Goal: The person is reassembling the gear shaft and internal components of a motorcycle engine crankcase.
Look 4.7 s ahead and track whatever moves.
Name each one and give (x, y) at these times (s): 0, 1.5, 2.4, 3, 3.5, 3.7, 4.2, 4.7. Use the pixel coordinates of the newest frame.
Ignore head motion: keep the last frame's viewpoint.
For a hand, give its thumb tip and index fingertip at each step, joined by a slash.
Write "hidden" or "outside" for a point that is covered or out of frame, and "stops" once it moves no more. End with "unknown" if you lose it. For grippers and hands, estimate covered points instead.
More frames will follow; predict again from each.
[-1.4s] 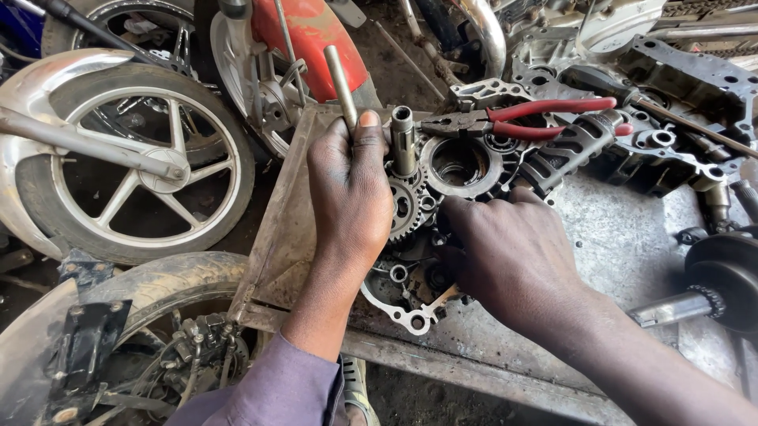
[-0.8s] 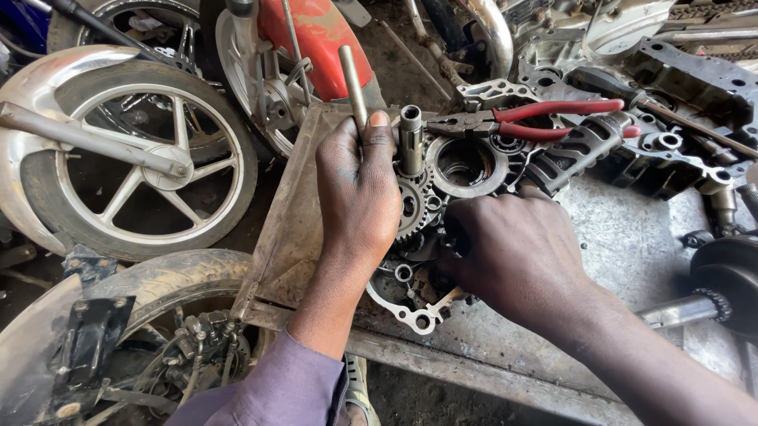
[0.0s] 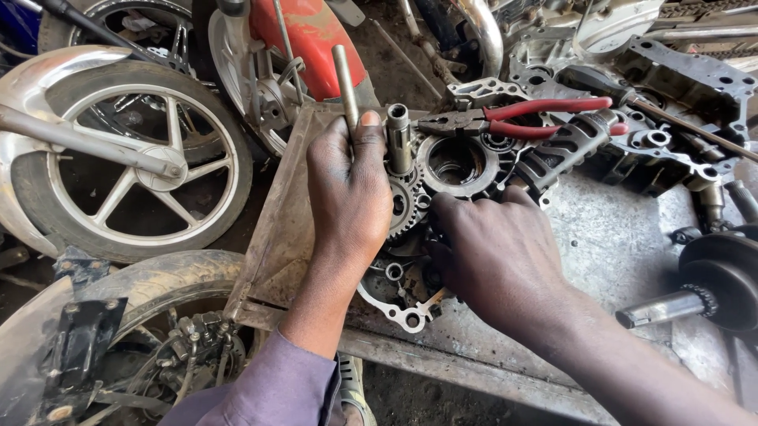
metal gear shift fork: hidden (438, 271) (430, 274) (412, 248) (415, 246) (416, 246) (428, 256) (420, 254)
right hand: (429, 248)/(453, 231) (443, 290)/(423, 254) (434, 289)/(432, 280) (423, 268)/(441, 286) (447, 267)/(453, 273) (443, 266)/(461, 273) (471, 253)/(445, 252) (425, 274)/(448, 281)

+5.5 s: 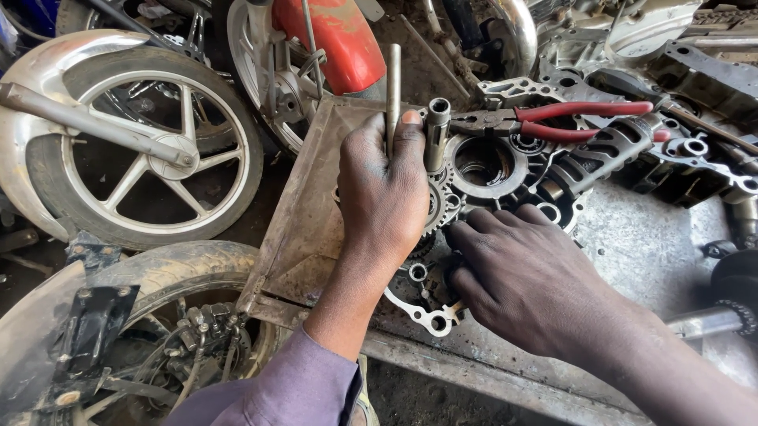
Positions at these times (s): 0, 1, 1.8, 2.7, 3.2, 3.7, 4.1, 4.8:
steel rod: (393, 91) (394, 92) (396, 92) (366, 47) (523, 97) (499, 91) (469, 43) (382, 64)
metal gear shift fork: (443, 253) (446, 252) (450, 267) (492, 220) (517, 211) (513, 188) (497, 240) (464, 268)
left hand: (412, 114)/(405, 161) (412, 114)/(407, 159) (412, 116)/(411, 161) (387, 85)/(398, 125) (521, 129)/(483, 171) (495, 124)/(473, 159) (465, 99)/(458, 122) (395, 99)/(414, 120)
right hand: (453, 272)/(470, 265) (465, 271)/(490, 281) (461, 284)/(474, 300) (506, 208)/(506, 147) (538, 184)/(548, 112) (532, 182)/(538, 161) (484, 250)/(480, 235) (469, 271)/(455, 271)

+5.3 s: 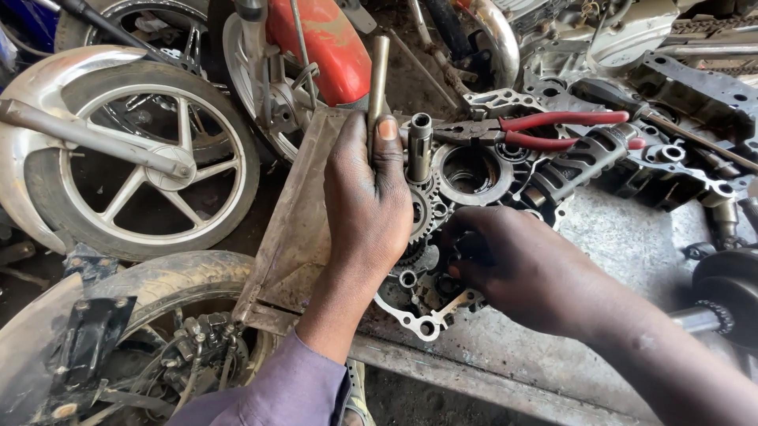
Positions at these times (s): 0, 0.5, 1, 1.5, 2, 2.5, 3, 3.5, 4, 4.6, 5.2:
steel rod: (378, 85) (380, 91) (385, 91) (386, 93) stops
metal gear shift fork: (457, 253) (451, 253) (446, 258) (444, 259) (443, 255) (444, 255) (445, 259) (438, 261) (445, 261) (446, 256) (436, 259)
right hand: (449, 271)/(442, 250) (463, 272)/(448, 254) (454, 287)/(451, 263) (433, 283)/(437, 263) (450, 277)/(437, 252) (447, 273)/(429, 252) (461, 271)/(429, 258) (464, 271)/(466, 257) (458, 275)/(463, 264) (414, 264)/(450, 265) (433, 254)/(479, 278)

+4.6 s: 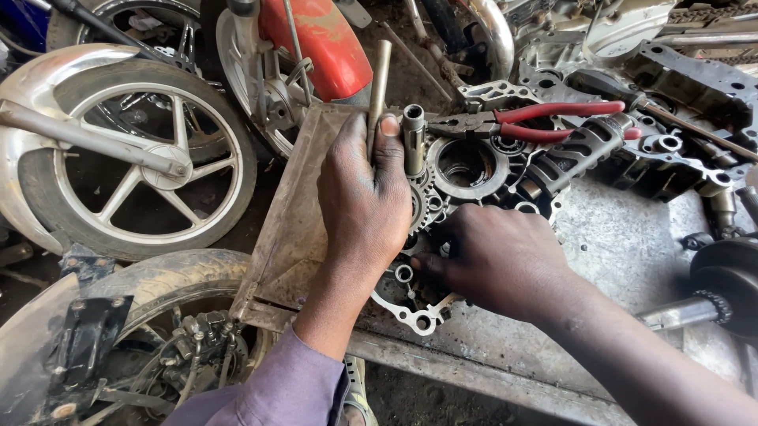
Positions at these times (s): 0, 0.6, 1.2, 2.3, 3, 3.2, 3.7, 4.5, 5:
metal gear shift fork: (441, 250) (431, 253) (427, 255) (433, 247) (434, 246) (431, 242) (437, 239) (459, 212) (449, 236)
right hand: (408, 259)/(445, 259) (428, 248)/(474, 272) (436, 265)/(446, 268) (434, 265)/(471, 253) (451, 260)/(469, 272) (449, 246)/(457, 253) (440, 244)/(464, 264) (445, 224)/(444, 216) (454, 258)/(460, 243)

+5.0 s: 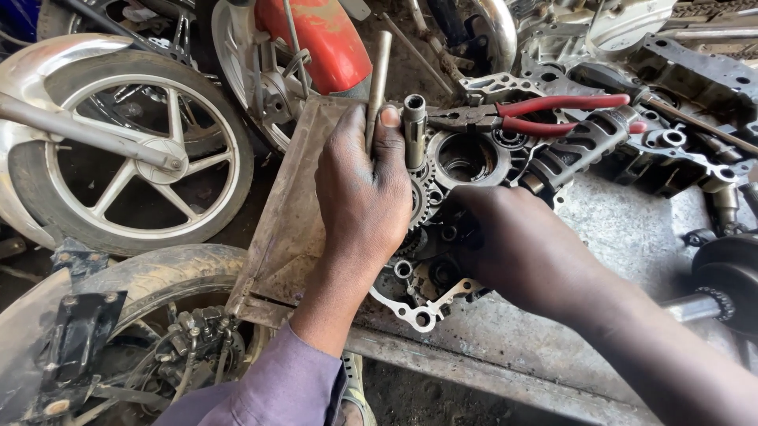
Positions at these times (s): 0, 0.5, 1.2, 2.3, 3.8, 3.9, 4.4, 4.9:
metal gear shift fork: (450, 231) (452, 234) (439, 240) (439, 236) (434, 242) stops
right hand: (455, 254)/(461, 239) (465, 255)/(462, 240) (448, 255)/(451, 234) (460, 246)/(458, 239) (444, 252)/(430, 245) (443, 255)/(433, 243) (433, 244)/(444, 239) (461, 247)/(456, 245)

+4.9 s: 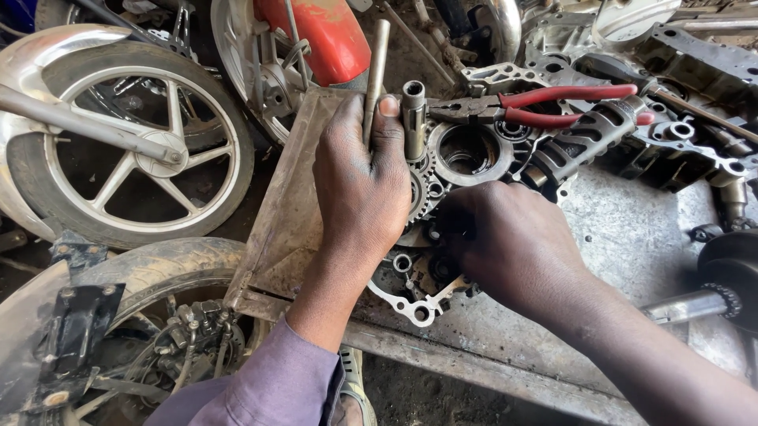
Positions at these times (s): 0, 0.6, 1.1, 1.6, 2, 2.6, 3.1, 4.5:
metal gear shift fork: (428, 234) (433, 231) (430, 237) (480, 193) (464, 191) (455, 225) (479, 200) (445, 213)
right hand: (461, 241)/(456, 239) (434, 236)/(432, 230) (444, 251)/(448, 245) (483, 216)/(476, 209) (453, 215)/(433, 175) (476, 232)/(465, 222) (462, 227)/(479, 205) (436, 230)/(469, 220)

